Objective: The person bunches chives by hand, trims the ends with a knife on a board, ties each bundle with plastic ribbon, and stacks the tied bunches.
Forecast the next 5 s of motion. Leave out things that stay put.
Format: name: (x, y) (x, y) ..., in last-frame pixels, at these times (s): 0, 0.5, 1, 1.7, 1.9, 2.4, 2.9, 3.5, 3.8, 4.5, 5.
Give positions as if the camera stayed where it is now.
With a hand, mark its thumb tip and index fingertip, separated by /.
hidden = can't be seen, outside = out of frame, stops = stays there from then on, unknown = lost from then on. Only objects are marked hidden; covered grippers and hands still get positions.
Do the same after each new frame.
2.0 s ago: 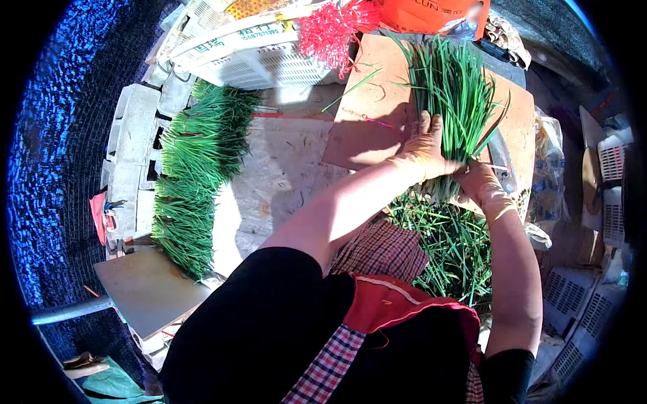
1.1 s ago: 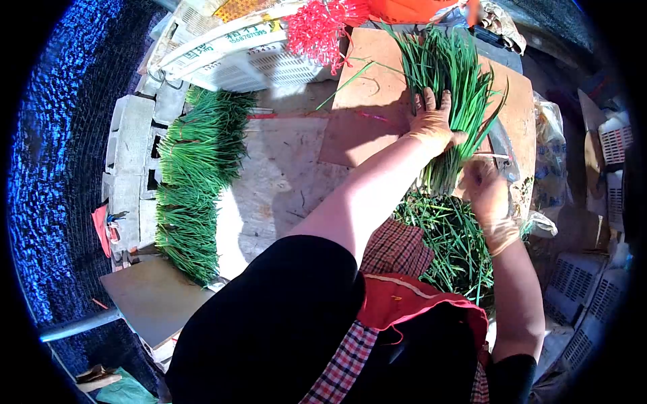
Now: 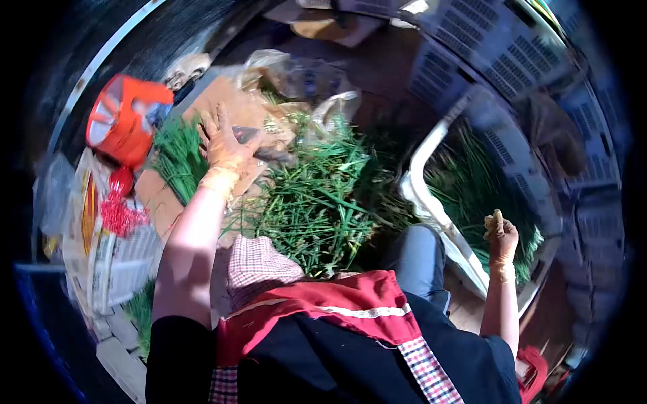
bunch of long untrimmed chives: hidden hidden hidden (493, 164) (464, 171) (452, 172) (455, 169) (518, 160) (530, 126) (317, 179) (326, 192)
left hand: (265, 137)/(222, 103) (438, 180)/(419, 133) (431, 174)/(421, 132) (433, 172)/(424, 130) (431, 172)/(420, 133) (428, 172)/(420, 132) (429, 172)/(420, 132) (431, 176)/(419, 132) (517, 195)/(498, 80) (318, 108)/(301, 95) (339, 253)/(340, 220)
right hand: (497, 213)/(490, 224) (475, 185)/(482, 176) (459, 150)/(465, 136) (487, 139)/(484, 130) (457, 159)/(455, 144) (441, 163)/(443, 149) (444, 165)/(445, 153) (522, 144)/(523, 125) (521, 105)/(510, 77) (302, 208)/(290, 197) (303, 195)/(292, 186)

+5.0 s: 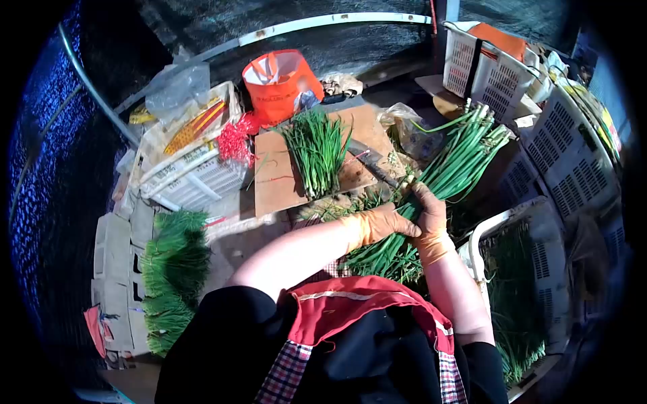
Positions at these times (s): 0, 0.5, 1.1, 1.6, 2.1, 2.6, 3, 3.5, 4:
bunch of long untrimmed chives: (430, 192) (391, 156) (363, 237) (340, 254) (332, 261) (342, 253) (339, 250) (338, 251) (341, 256)
left hand: (419, 233)/(425, 219) (379, 146)/(380, 140) (316, 255)/(312, 245) (307, 290)/(307, 280) (309, 282)/(299, 276) (309, 289)/(311, 277) (311, 284)/(316, 275) (298, 291)/(307, 275) (300, 284)/(306, 276)
right hand: (418, 185)/(412, 180) (438, 230)/(437, 227) (421, 228)/(412, 222) (421, 214)/(414, 214) (351, 227)/(348, 233) (416, 223)/(423, 206) (412, 217)/(409, 219) (464, 227)/(469, 224) (418, 195)/(413, 197)

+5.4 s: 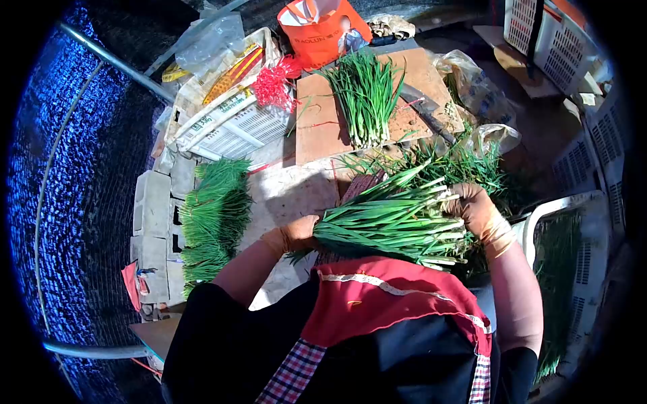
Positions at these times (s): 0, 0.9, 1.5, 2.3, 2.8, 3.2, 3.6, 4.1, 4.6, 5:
left hand: (324, 252)/(337, 237) (330, 240)/(341, 230) (328, 238)/(338, 229) (330, 237)/(336, 230) (331, 236)/(339, 232) (328, 242)/(337, 235) (333, 238)/(331, 239) (329, 246)/(333, 242) (326, 252)/(340, 234) (332, 247)/(342, 237)
right hand: (440, 208)/(437, 200) (469, 221)/(466, 223) (438, 220)/(440, 216) (515, 190)/(519, 191) (513, 216)/(515, 213) (446, 205)/(444, 201) (454, 213)/(455, 164) (519, 186)/(514, 185) (448, 215)/(448, 203) (470, 214)/(464, 178)

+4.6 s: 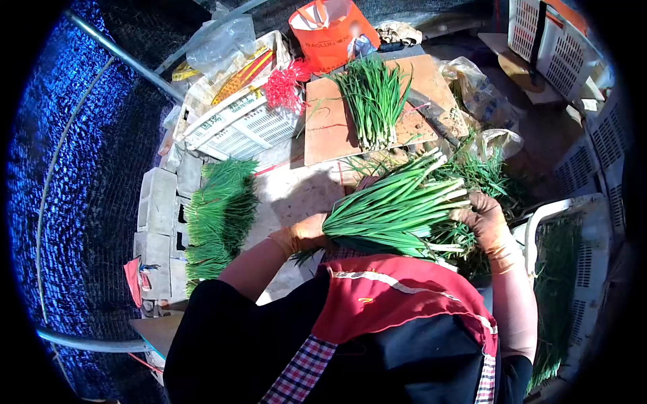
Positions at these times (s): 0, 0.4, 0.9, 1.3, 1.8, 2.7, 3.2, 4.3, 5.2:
bunch of long untrimmed chives: (386, 210) (388, 213) (389, 212) (388, 212) (391, 214) (386, 208) (386, 209) (378, 215) (377, 233)
left hand: (333, 249)/(347, 231) (340, 244)/(350, 234) (344, 231)/(344, 230) (342, 230)/(344, 229) (342, 229)/(343, 228) (344, 235)/(341, 233) (346, 239)/(350, 233) (345, 236)/(336, 229) (338, 240)/(334, 228)
right hand: (453, 212)/(453, 200) (474, 210)/(468, 176) (449, 192)/(442, 190) (448, 184)/(443, 187) (552, 185)/(550, 172) (425, 168)/(424, 168) (419, 239)/(413, 232) (422, 217)/(415, 212) (433, 212)/(427, 201)

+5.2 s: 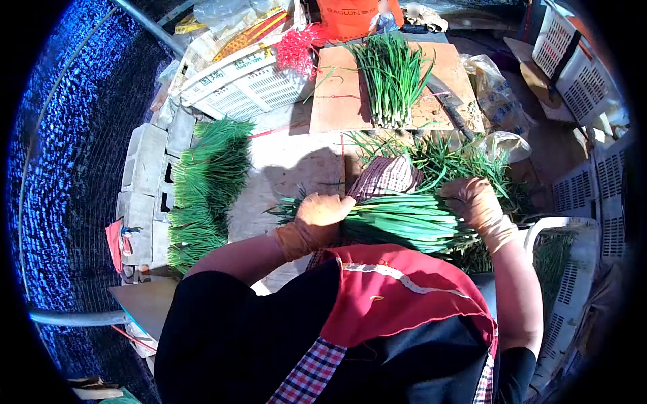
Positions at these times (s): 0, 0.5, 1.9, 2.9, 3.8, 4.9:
bunch of long untrimmed chives: (389, 217) (397, 171) (423, 137) (529, 140) (506, 115) (389, 157)
left hand: (346, 219)/(343, 206) (405, 179)/(398, 177) (394, 84)/(397, 79) (545, 130)/(546, 129) (508, 130)/(491, 132) (369, 126)/(383, 126)
right hand: (450, 205)/(445, 192) (427, 237)/(432, 148) (552, 225)/(552, 213) (505, 166)/(497, 126) (495, 132)/(520, 111) (474, 230)/(480, 188)

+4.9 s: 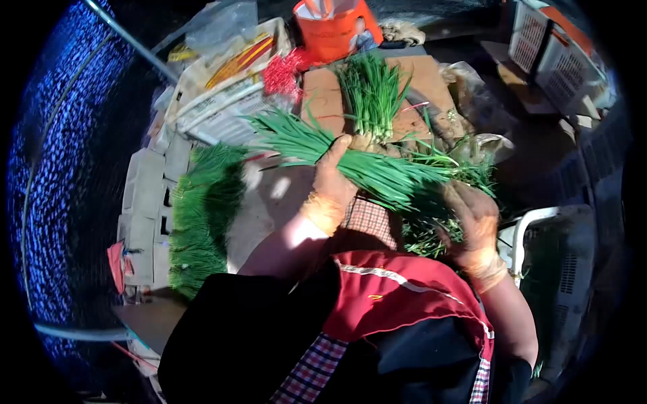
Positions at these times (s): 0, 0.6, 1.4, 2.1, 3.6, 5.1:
bunch of long untrimmed chives: (362, 167) (351, 191) (347, 188) (339, 192) (365, 194) (370, 200)
left hand: (341, 141)/(354, 140) (309, 172)/(331, 162) (318, 176)/(340, 165) (317, 175)/(335, 163) (310, 178)/(317, 178) (318, 176)/(327, 176)
right hand: (450, 226)/(447, 185) (431, 203)/(435, 204) (381, 214)/(389, 212) (418, 190)/(419, 187) (501, 218)/(513, 195) (446, 204)/(441, 194)

